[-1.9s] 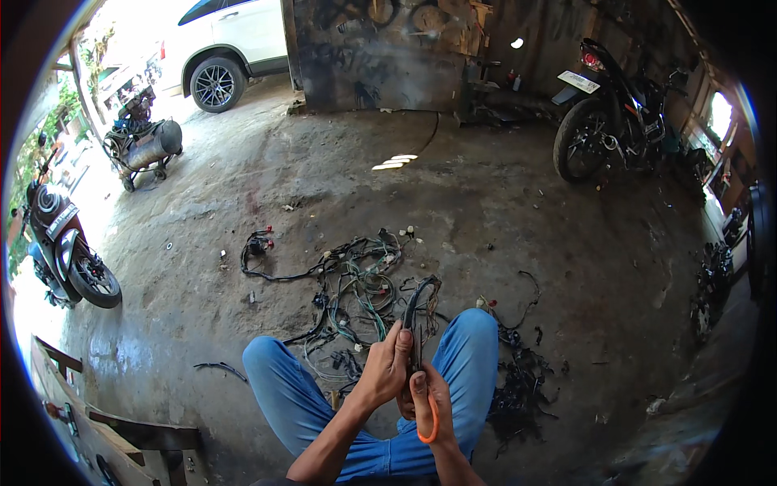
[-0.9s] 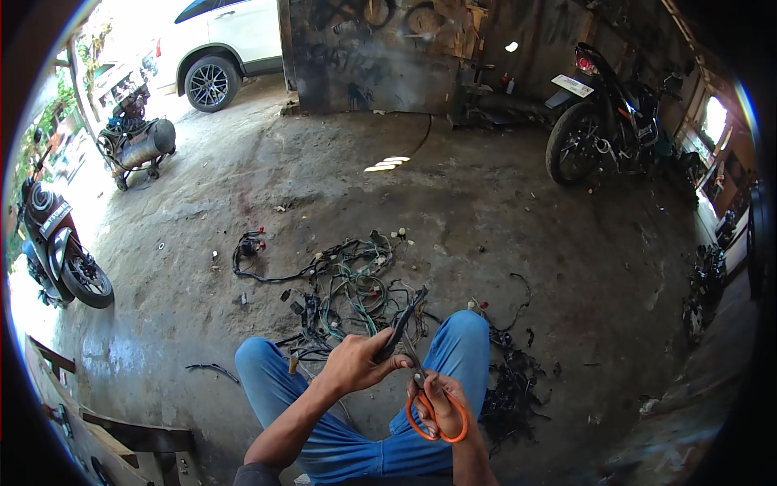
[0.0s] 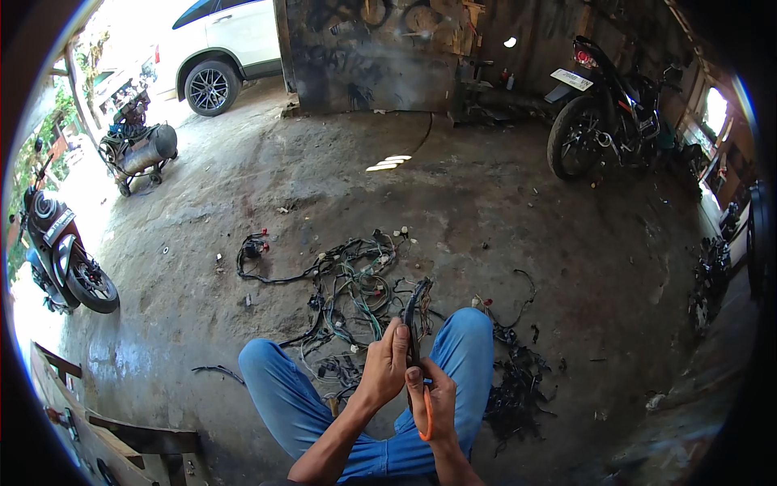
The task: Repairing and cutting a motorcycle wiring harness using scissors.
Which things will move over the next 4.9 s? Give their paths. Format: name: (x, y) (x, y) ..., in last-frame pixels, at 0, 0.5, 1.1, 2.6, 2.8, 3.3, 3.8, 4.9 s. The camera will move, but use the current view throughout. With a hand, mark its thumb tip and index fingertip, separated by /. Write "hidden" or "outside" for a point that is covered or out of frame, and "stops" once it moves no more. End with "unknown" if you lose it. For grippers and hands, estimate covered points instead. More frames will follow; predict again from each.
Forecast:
orange-handled scissors: (420, 384) (427, 385) (419, 386) (445, 390) (436, 391) (426, 394) (428, 395) (441, 398)
left hand: (402, 328)/(403, 336) (407, 337)/(403, 342) (404, 358)/(391, 343) (410, 356)/(384, 347) (401, 336)/(402, 341) (396, 327)/(422, 334) (412, 344)/(423, 347) (417, 358)/(404, 358)
right hand: (409, 371)/(409, 376) (436, 368)/(415, 386) (425, 377)/(405, 391) (466, 366)/(429, 395) (445, 374)/(418, 391) (440, 380)/(411, 395) (427, 388)/(416, 397) (459, 374)/(421, 402)

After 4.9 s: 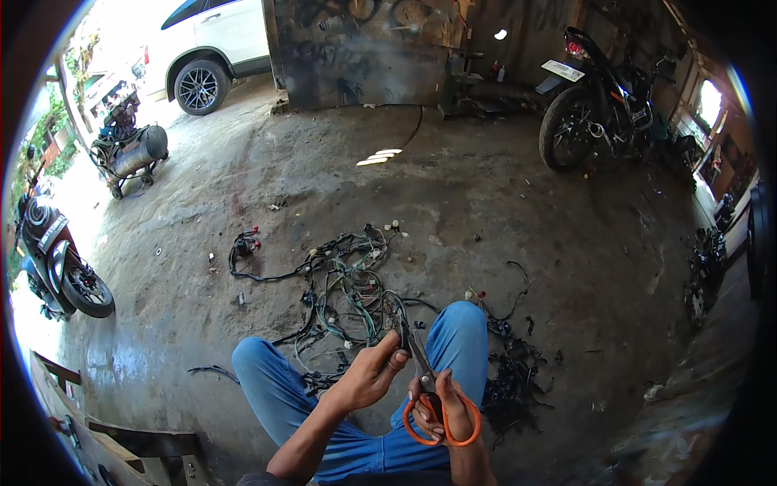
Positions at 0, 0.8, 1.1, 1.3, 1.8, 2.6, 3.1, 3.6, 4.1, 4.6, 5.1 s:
orange-handled scissors: (433, 394) (432, 384) (430, 375) (427, 368) (513, 278) hidden hidden hidden hidden hidden hidden
left hand: (408, 354)/(396, 354) (408, 352)/(395, 352) (407, 344)/(397, 341) (404, 336)/(394, 331) (395, 328)/(397, 332) (367, 311)/(382, 315) (353, 316)/(347, 313) (338, 309)/(342, 310) (368, 336)/(372, 330) (345, 328)/(355, 339) (317, 304)/(322, 309)
right hand: (451, 369)/(414, 398) (427, 375)/(417, 387) (406, 368)/(415, 367) (425, 353)/(413, 367) (499, 266)/(501, 278) (470, 373)/(470, 367) (511, 291)/(514, 283) (364, 351)/(370, 333) (374, 346)/(377, 334) (394, 332)/(404, 330) (435, 298)/(423, 306)

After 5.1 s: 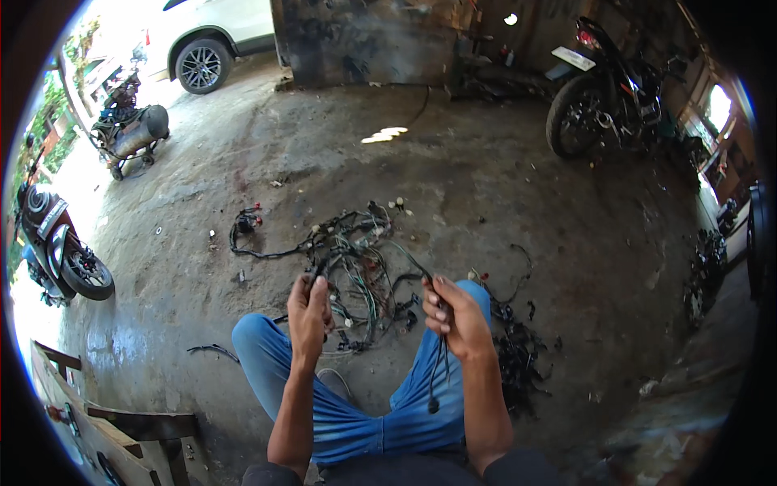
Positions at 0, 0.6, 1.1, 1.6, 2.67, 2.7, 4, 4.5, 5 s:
left hand: (320, 280)/(325, 286) (324, 276)/(323, 282) (328, 275)/(325, 272) (345, 283)/(338, 277) (351, 302)/(357, 326) (353, 302)/(357, 326) (383, 354)/(380, 343) (379, 345)/(390, 353) (370, 333)/(370, 334)
right hand: (442, 276)/(429, 284) (430, 241)/(417, 248) (431, 228)/(419, 236) (403, 261)/(405, 264) (369, 302)/(371, 300) (369, 302)/(372, 299) (401, 312)/(379, 309) (398, 308)/(388, 326) (404, 293)/(393, 308)

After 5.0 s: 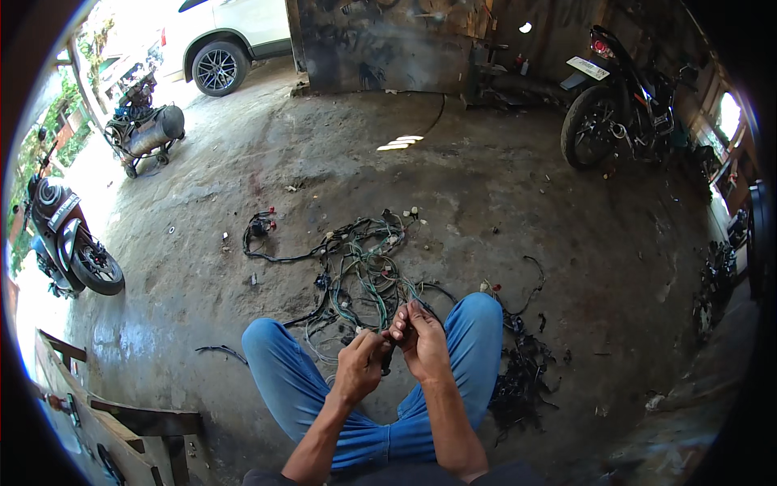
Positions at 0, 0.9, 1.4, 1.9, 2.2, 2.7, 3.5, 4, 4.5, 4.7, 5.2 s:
left hand: (381, 342)/(380, 342) (322, 308)/(317, 309) (394, 341)/(387, 344) (385, 345)/(378, 320) (381, 366)/(365, 330) (577, 394)/(582, 378) (400, 303)/(393, 296) (387, 305)/(385, 303) (374, 306)/(375, 309) (354, 300)/(354, 304) (559, 417)/(558, 405)
right hand: (416, 303)/(405, 317) (425, 279)/(412, 289) (409, 274)/(402, 289) (401, 260)/(394, 274) (430, 245)/(415, 254) (424, 270)/(417, 257) (405, 301)/(406, 287) (399, 316)/(395, 299) (399, 308)/(390, 299) (406, 309)/(394, 297) (401, 316)/(399, 293)

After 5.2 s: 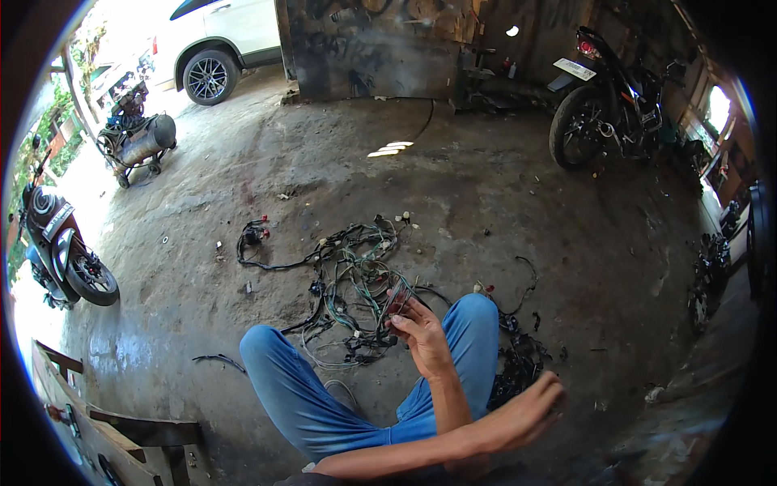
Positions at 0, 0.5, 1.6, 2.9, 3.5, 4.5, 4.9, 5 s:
left hand: (557, 411)/(556, 399) (545, 423)/(578, 406) (337, 266)/(362, 260) (384, 332)/(388, 298) (377, 320)/(373, 318) (322, 307)/(332, 309) (281, 297)/(303, 306) (266, 295)/(293, 306)
right hand: (396, 318)/(393, 296) (402, 320)/(397, 299) (378, 342)/(369, 330) (400, 322)/(401, 312) (420, 308)/(411, 309) (434, 281)/(421, 282) (423, 300)/(417, 295) (426, 301)/(421, 294)

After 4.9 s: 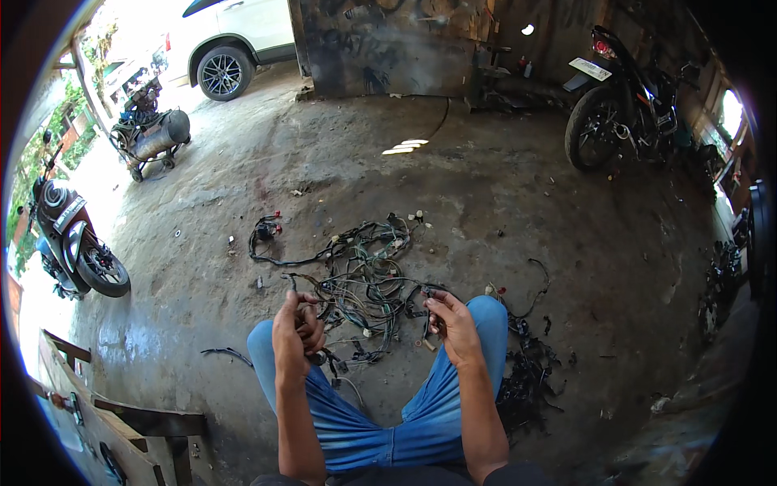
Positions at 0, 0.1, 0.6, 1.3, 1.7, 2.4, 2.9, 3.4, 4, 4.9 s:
left hand: (289, 294)/(311, 303) (274, 292)/(301, 304) (267, 273)/(292, 282) (286, 257)/(306, 256) (281, 289)/(306, 292) (361, 328)/(357, 313) (398, 333)/(387, 325) (401, 344)/(397, 353) (426, 358)/(425, 347) (404, 330)/(418, 317)
right hand: (433, 300)/(427, 295) (436, 301)/(431, 295) (433, 312)/(453, 284) (371, 376)/(368, 352) (367, 375)/(366, 371) (428, 316)/(433, 312) (420, 323)/(424, 319) (422, 324)/(422, 321) (427, 340)/(422, 334) (443, 313)/(443, 311)

